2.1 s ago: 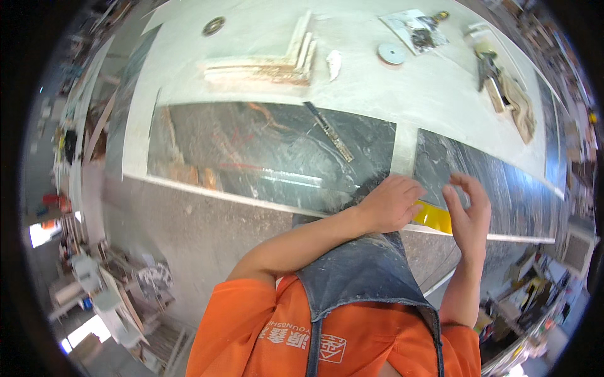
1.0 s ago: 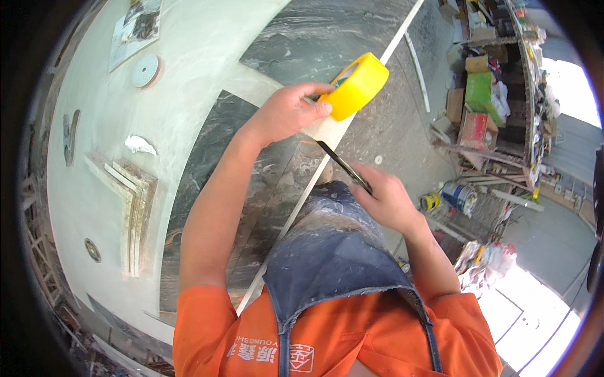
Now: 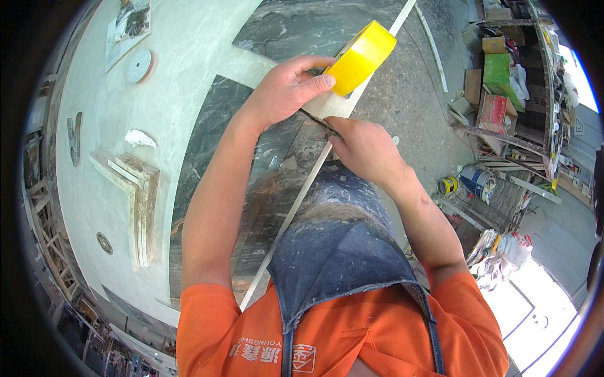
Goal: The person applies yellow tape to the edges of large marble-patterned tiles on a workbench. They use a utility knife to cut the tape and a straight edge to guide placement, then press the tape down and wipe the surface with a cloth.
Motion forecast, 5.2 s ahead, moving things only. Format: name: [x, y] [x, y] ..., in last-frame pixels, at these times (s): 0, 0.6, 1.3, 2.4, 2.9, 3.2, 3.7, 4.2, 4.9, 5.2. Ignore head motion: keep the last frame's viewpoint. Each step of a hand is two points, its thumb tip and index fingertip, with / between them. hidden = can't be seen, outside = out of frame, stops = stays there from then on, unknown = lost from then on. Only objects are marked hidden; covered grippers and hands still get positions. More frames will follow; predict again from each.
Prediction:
yellow tape roll: [361, 58] [361, 58] [361, 57] [204, 183] stops
utility knife: [326, 125] [350, 141] [346, 135] [348, 192] [311, 273] [270, 305] [225, 329] [226, 325] [251, 334] [255, 336]
left hand: [333, 80]/[335, 65] [335, 80]/[339, 66] [337, 80]/[340, 64] [232, 217]/[207, 206] [207, 291]/[193, 296] [191, 303]/[179, 304] [221, 312]/[216, 303] [215, 311]/[218, 309] [213, 314]/[217, 312] [230, 336]/[231, 334]
right hand: [335, 140]/[333, 130] [365, 157]/[358, 141] [362, 151]/[356, 136] [361, 199]/[358, 186] [326, 270]/[320, 264] [282, 303]/[278, 295] [237, 330]/[232, 321] [237, 325]/[234, 318] [261, 336]/[256, 327] [257, 338]/[256, 330]

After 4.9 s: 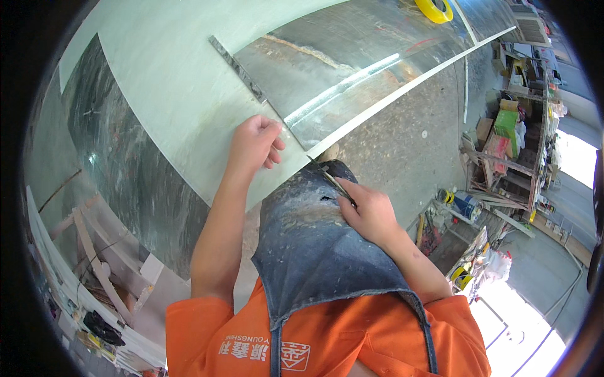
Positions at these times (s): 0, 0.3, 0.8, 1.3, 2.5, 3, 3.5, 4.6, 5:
utility knife: [335, 184] [386, 154] [471, 145] [492, 139] [499, 75] [481, 26] [482, 19] stops
grey marble tile with brown veins: [363, 58] [363, 58] [363, 58] [363, 58] [363, 58] [363, 58] [363, 58] [382, 48] [385, 51]
left hand: [280, 124]/[279, 132] [327, 149]/[326, 147] [436, 156]/[436, 151] [473, 116]/[478, 95] [468, 53]/[465, 49] [453, 95]/[445, 84] [339, 107]/[314, 116] [281, 115]/[251, 140] [283, 123]/[254, 147]
right hand: [343, 199]/[342, 179] [364, 179]/[364, 165] [444, 156]/[439, 153] [475, 142]/[472, 143] [493, 81]/[490, 80] [477, 34]/[474, 25] [460, 29]/[457, 22] [454, 35]/[456, 33] [454, 37]/[456, 33]

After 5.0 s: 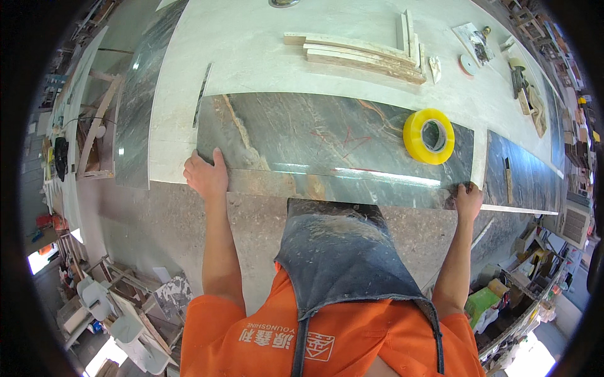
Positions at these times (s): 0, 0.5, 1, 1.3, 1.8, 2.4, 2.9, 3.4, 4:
grey marble tile with brown veins: [340, 151] [359, 144] [404, 158] stops
left hand: [217, 151]/[194, 151] [289, 115]/[273, 95] [354, 119]/[349, 94] [421, 158]/[423, 134] [456, 204]/[461, 188] [510, 186]/[514, 171] [470, 178]/[466, 166] [440, 175]/[423, 167] [471, 184]/[474, 169]
right hand: [462, 185]/[470, 184] [447, 193]/[461, 188] [443, 241]/[453, 238] [450, 249]/[455, 244] [487, 240]/[491, 234] [514, 234]/[515, 232] [524, 193]/[528, 184] [522, 189]/[527, 179] [531, 193]/[537, 185]

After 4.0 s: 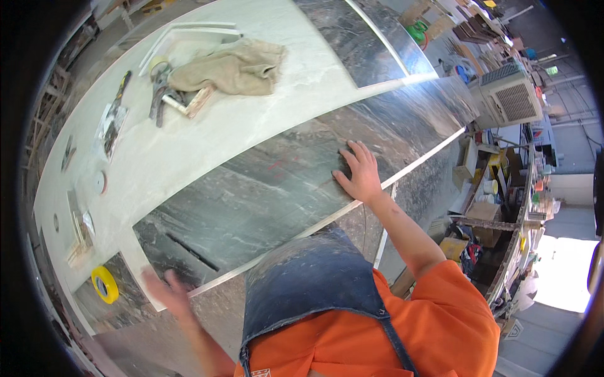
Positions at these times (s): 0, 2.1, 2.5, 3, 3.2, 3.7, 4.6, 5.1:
dark grey marble tile with white veins: [260, 193] [248, 200] [227, 208] stops
long narrow marble edge piece: [288, 224] [276, 230] [273, 234] [270, 230] [269, 233] [268, 236] [280, 249] [278, 258]
left hand: [170, 276]/[151, 269] [155, 299]/[148, 292] [160, 298]/[151, 289] [162, 296]/[154, 287] [162, 297]/[153, 288] [161, 297]/[152, 288] [159, 305]/[150, 296] [159, 305]/[149, 297]
right hand: [335, 173]/[341, 150] [373, 177]/[372, 163] [379, 172]/[379, 157] [384, 165]/[383, 153] [382, 166]/[381, 153] [382, 167]/[382, 154] [383, 173]/[383, 160] [387, 172]/[388, 159]

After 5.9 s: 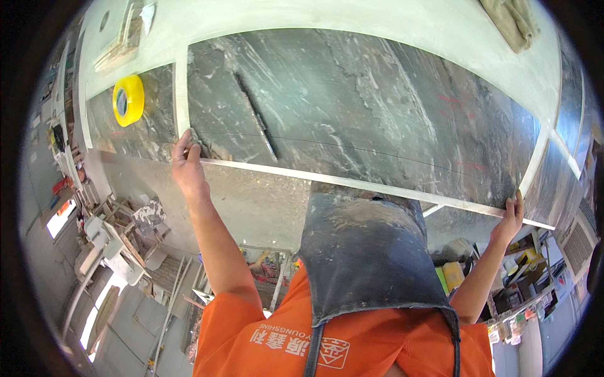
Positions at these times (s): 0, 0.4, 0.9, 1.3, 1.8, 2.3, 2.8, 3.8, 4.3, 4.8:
long narrow marble edge piece: [357, 165] [371, 168] [404, 174] [397, 172] [315, 155] stops
thin metal straight edge: hidden hidden hidden hidden hidden hidden hidden [94, 91] [95, 81] [74, 96]
left hand: [196, 146]/[188, 131] [193, 145]/[187, 130] [187, 143]/[180, 128] [188, 146]/[181, 131] [202, 135]/[184, 124] [206, 87]/[180, 79] [159, 105]/[138, 101] [108, 105]/[105, 98] [95, 84]/[95, 83] [68, 95]/[66, 88]
right hand: [508, 200]/[516, 190] [506, 201]/[514, 193] [501, 198]/[509, 190] [501, 198]/[509, 190] [505, 182]/[520, 175] [425, 125]/[449, 100] [522, 158]/[537, 155] [290, 174]/[305, 162] [240, 205]/[252, 200] [266, 218]/[268, 217]

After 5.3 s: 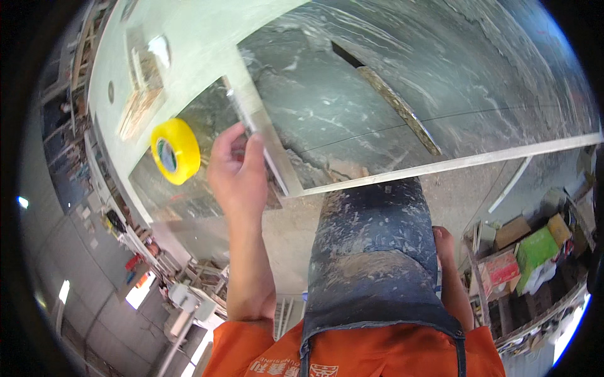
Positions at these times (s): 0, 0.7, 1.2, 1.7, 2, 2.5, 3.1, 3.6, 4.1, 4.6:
utility knife: [389, 96] [389, 96] [389, 96] [389, 96] [389, 96] [389, 96] [389, 96] [389, 96] [382, 97] [390, 122]
thin metal straight edge: [253, 137] [275, 150] [287, 159] [292, 159] [291, 158] [290, 157] [291, 151] [291, 148] [289, 150] [192, 27]
left hand: [256, 137]/[244, 130] [267, 144]/[267, 98] [282, 141]/[308, 100] [285, 139]/[310, 99] [285, 140]/[309, 99] [283, 134]/[310, 100] [282, 126]/[310, 95] [283, 133]/[310, 101] [304, 179]/[286, 120] [212, 81]/[179, 54]
right hand: [434, 230]/[432, 227] [433, 223]/[434, 217] [404, 232]/[408, 228] [401, 226]/[405, 221] [402, 219]/[406, 214] [447, 213]/[451, 207] [506, 92]/[519, 73] [481, 97]/[491, 76] [402, 119]/[416, 105] [405, 143]/[415, 129]

